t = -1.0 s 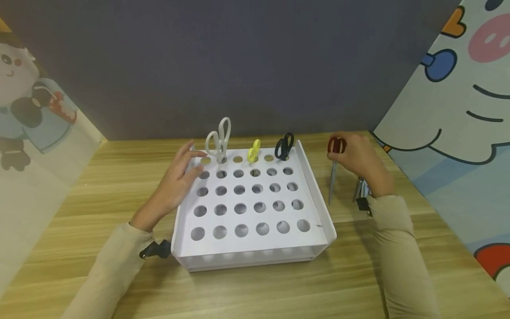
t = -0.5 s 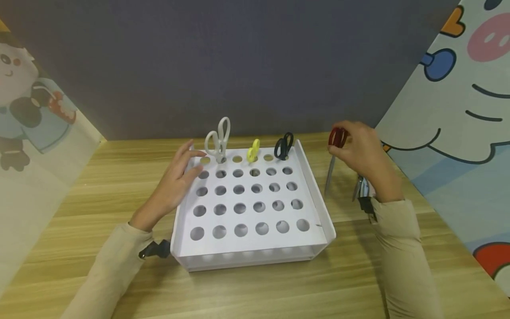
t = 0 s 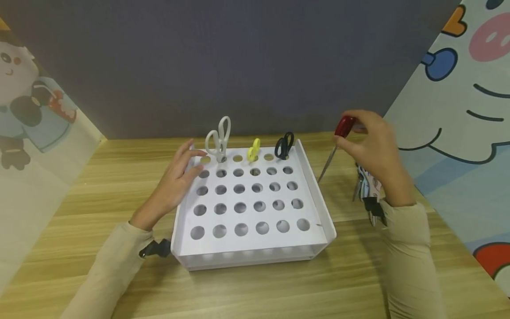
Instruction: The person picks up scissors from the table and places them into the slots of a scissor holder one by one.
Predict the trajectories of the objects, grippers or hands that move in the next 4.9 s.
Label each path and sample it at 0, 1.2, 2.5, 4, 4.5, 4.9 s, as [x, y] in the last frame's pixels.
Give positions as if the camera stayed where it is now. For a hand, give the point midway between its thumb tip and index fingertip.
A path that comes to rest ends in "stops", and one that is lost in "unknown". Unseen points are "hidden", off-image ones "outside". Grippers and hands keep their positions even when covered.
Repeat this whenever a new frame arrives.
red-handled scissors: [338, 142] [315, 146] [294, 177] [293, 170] stops
right hand: [344, 126] [328, 129] [293, 172] [336, 150] [369, 145] [372, 154]

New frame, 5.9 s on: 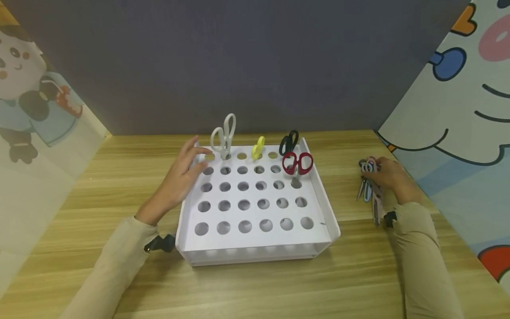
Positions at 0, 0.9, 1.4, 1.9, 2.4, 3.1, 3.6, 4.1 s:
large pale pink scissors: [378, 191] [374, 184] [373, 175] [369, 163] [372, 159] hidden [379, 149] [357, 134]
right hand: [374, 167] [374, 161] [373, 151] [372, 135] [371, 132] [379, 121] [393, 116] [372, 116]

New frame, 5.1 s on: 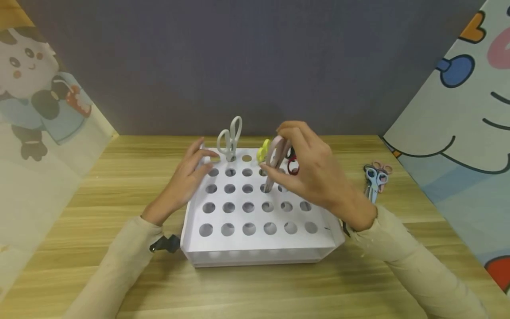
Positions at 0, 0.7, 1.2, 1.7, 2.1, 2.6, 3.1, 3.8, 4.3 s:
large pale pink scissors: [273, 161] [265, 168] stops
right hand: [273, 153] [258, 166] [268, 160] [301, 156] [318, 149] [345, 142] [362, 149] [374, 164] [375, 172]

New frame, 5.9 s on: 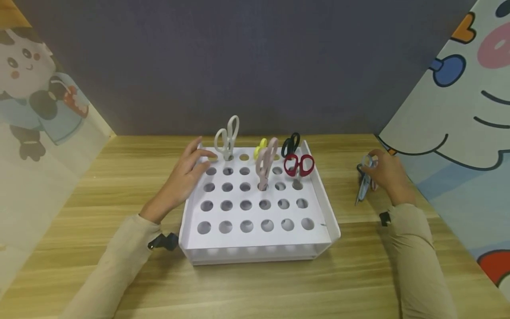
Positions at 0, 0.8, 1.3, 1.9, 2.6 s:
light blue scissors: [367, 176] [362, 159] [355, 147] [356, 142] [330, 132]
right hand: [371, 160] [367, 145] [365, 132] [374, 122] [358, 113]

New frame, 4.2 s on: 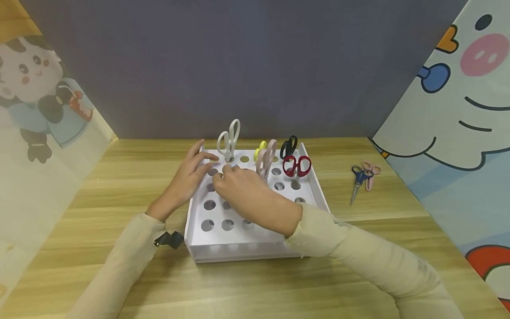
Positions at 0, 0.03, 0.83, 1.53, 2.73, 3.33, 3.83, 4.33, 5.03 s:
light blue scissors: [228, 163] [228, 164] [230, 179] stops
right hand: [223, 185] [223, 185] [238, 189] [282, 201] [354, 157] [356, 169] [358, 172] [358, 174] [356, 164]

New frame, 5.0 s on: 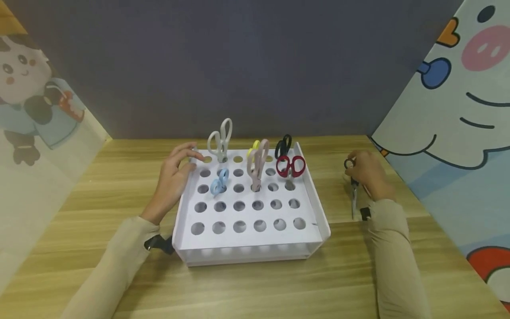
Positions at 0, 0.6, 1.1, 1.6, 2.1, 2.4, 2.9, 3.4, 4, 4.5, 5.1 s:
dark blue-handled scissors: [354, 182] [343, 155] [337, 151] [342, 151] [347, 149] [349, 148] [346, 154] [316, 181] [300, 205] stops
right hand: [353, 164] [347, 136] [341, 130] [350, 129] [357, 126] [361, 126] [364, 136] [324, 168] [299, 206] [319, 187] [338, 151]

